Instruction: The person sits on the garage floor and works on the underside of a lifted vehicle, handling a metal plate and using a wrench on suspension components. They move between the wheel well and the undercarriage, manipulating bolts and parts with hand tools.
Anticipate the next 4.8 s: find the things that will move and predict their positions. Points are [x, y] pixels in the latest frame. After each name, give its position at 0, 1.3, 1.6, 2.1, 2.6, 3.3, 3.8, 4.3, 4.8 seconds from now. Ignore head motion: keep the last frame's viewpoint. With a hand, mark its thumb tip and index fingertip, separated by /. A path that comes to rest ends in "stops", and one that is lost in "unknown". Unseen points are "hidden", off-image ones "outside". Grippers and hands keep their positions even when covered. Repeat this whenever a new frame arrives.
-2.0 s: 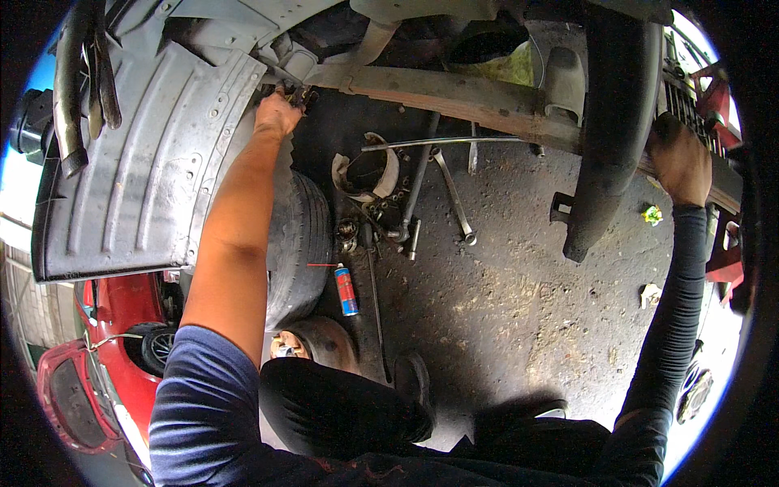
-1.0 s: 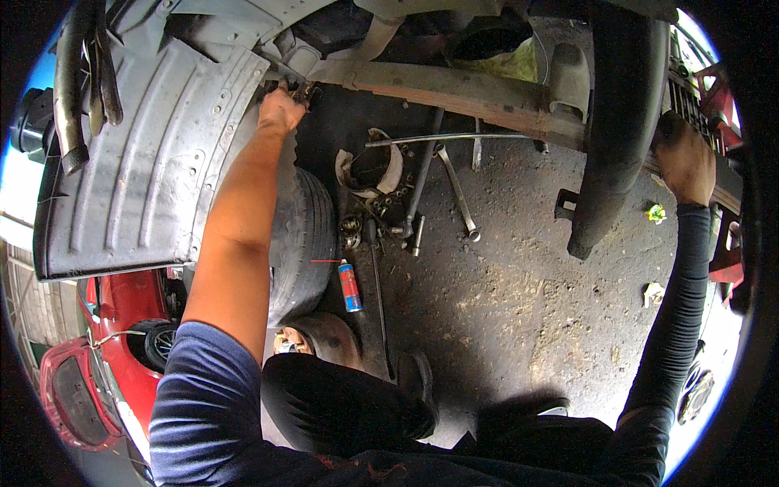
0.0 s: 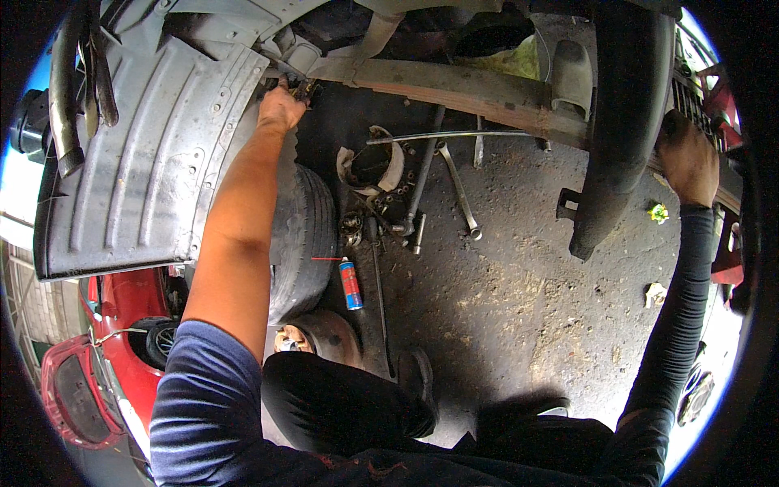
large metal ring wrench: [459, 190] [459, 190] [459, 190] [459, 190] [459, 190] [459, 190] [459, 190] [462, 186] [384, 183]
left hand: [304, 103]/[283, 83] [304, 101]/[283, 80] [303, 105]/[285, 85] [303, 103]/[284, 84] [302, 106]/[285, 88] [359, 122]/[338, 110] [407, 294]/[417, 261] [483, 201]/[476, 207] [410, 190]/[407, 193]
right hand: [666, 126]/[673, 126] [663, 124]/[673, 127] [667, 127]/[673, 126] [666, 125]/[673, 126] [666, 124]/[673, 121] [667, 126]/[670, 102] [667, 119]/[682, 105] [667, 126]/[684, 113] [662, 119]/[672, 121]

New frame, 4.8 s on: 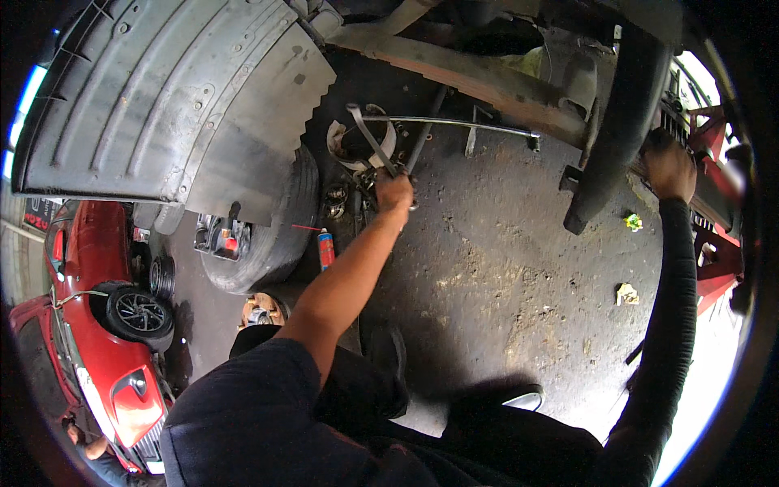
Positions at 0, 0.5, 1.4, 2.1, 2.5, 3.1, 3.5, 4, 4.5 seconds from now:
large metal ring wrench: [381, 155] [336, 102] [361, 83] [358, 80] [361, 79] [374, 75] [379, 73] [366, 76] [368, 69]
left hand: [403, 167]/[399, 170] [358, 116]/[362, 115] [392, 100]/[371, 94] [378, 93]/[385, 94] [376, 83]/[390, 93] [400, 88]/[417, 97] [406, 88]/[424, 93] [382, 95]/[406, 91] [381, 72]/[409, 74]
right hand: [649, 135]/[657, 139] [642, 131]/[654, 136] [642, 129]/[655, 139] [641, 130]/[655, 135] [646, 136]/[663, 139] [497, 176]/[531, 204] [416, 88]/[413, 105] [397, 90]/[391, 103] [387, 77]/[382, 88]

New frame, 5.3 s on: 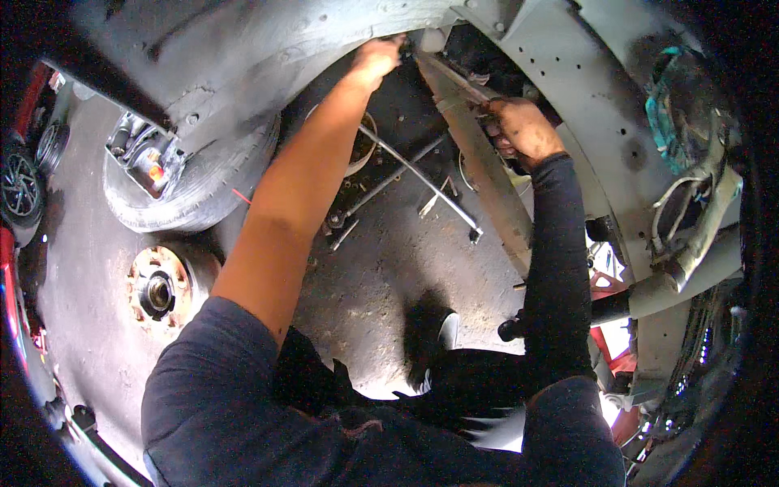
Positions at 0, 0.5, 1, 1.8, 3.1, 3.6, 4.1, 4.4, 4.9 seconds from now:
large metal ring wrench: [470, 93] [469, 96] [399, 119] [404, 112] hidden [466, 77] [388, 116] [398, 110] [418, 98]
left hand: [406, 36]/[399, 39] [418, 33]/[411, 35] [416, 47]/[398, 38] [416, 44]/[402, 40] [412, 45]/[399, 35] [415, 24]/[416, 32] [417, 45]/[403, 38] [405, 50]/[399, 40] [408, 48]/[396, 32]
right hand: [484, 113]/[477, 114] [491, 131]/[484, 121] [383, 155]/[389, 150] [389, 149]/[394, 144] [366, 136]/[365, 124] [488, 105]/[484, 93] [376, 154]/[377, 137] [360, 126]/[363, 112] [366, 124]/[369, 117]

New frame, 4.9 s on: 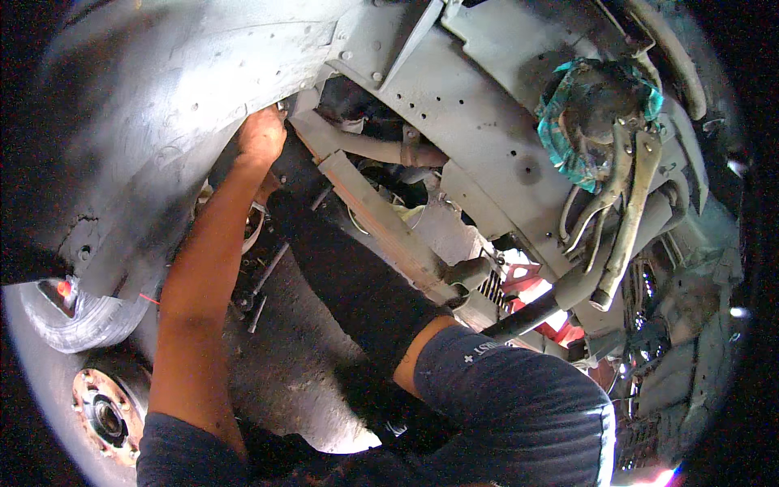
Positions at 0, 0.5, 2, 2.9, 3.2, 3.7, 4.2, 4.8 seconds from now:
large metal ring wrench: [299, 164] [325, 146] [330, 138] hidden hidden [332, 117] [305, 154] [294, 178]
left hand: [283, 113]/[270, 98] [289, 90]/[277, 70] [291, 99]/[273, 85] [287, 116]/[277, 104] [285, 114]/[279, 102] [294, 90]/[298, 101] [286, 93]/[275, 83] [285, 115]/[274, 97]
right hand: [251, 199]/[253, 191] [329, 168]/[333, 163] [338, 150]/[353, 145] [256, 192]/[263, 184] [263, 192]/[270, 187] [345, 123]/[356, 115] [311, 171]/[320, 158] [248, 172]/[247, 159]

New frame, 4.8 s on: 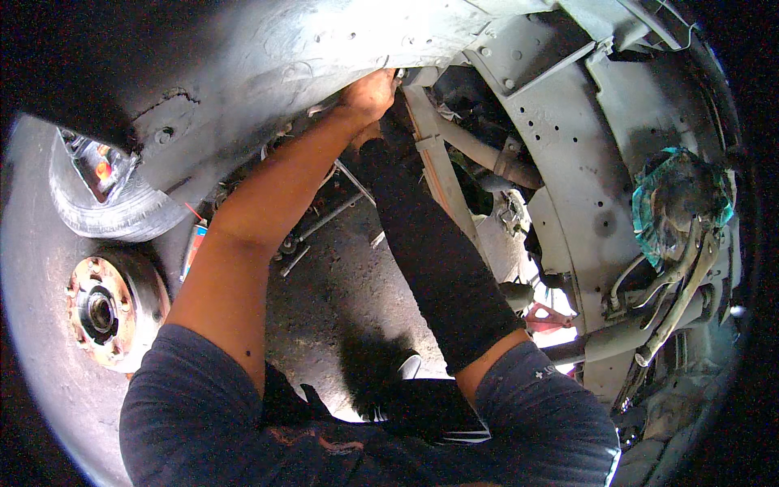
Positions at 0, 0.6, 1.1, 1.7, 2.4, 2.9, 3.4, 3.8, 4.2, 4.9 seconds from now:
large metal ring wrench: [386, 144] [368, 157] [423, 144] [378, 256] [348, 278] [355, 332] [345, 342] stops
left hand: [397, 81]/[391, 60] [412, 77]/[389, 54] [406, 76]/[398, 55] [413, 75]/[403, 63] [408, 66]/[397, 56] [406, 59]/[392, 52] [402, 60]/[389, 50] [404, 67]/[393, 49] [403, 65]/[390, 46] [407, 72]/[394, 51]
right hand: [336, 121]/[339, 109] [373, 138]/[376, 122] [420, 148]/[426, 148] [367, 238]/[367, 242] [345, 282]/[344, 273] [362, 345]/[355, 322] [356, 355]/[346, 334] stops

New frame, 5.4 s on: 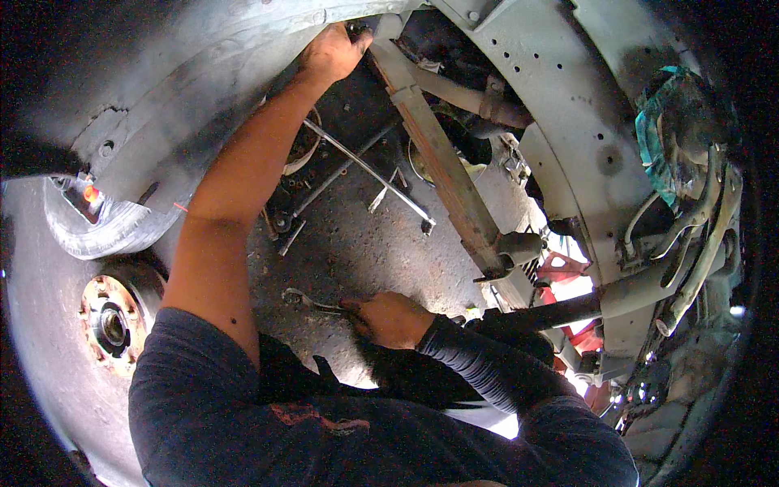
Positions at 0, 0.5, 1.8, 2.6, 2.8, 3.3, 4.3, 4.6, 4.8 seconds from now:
left hand: [374, 26]/[350, 8] [368, 25]/[351, 8] [360, 25]/[345, 9] [370, 24]/[358, 3] [369, 17]/outside [357, 18]/[345, 1] [363, 23]/[350, 7] [365, 34]/[345, 26] [369, 33]/[348, 18]
right hand: [361, 325]/[349, 306] [362, 327]/[349, 310] [361, 325]/[349, 311] [361, 324]/[346, 307] [364, 327]/[352, 312] [363, 332]/[350, 317] [356, 329]/[340, 313] stops

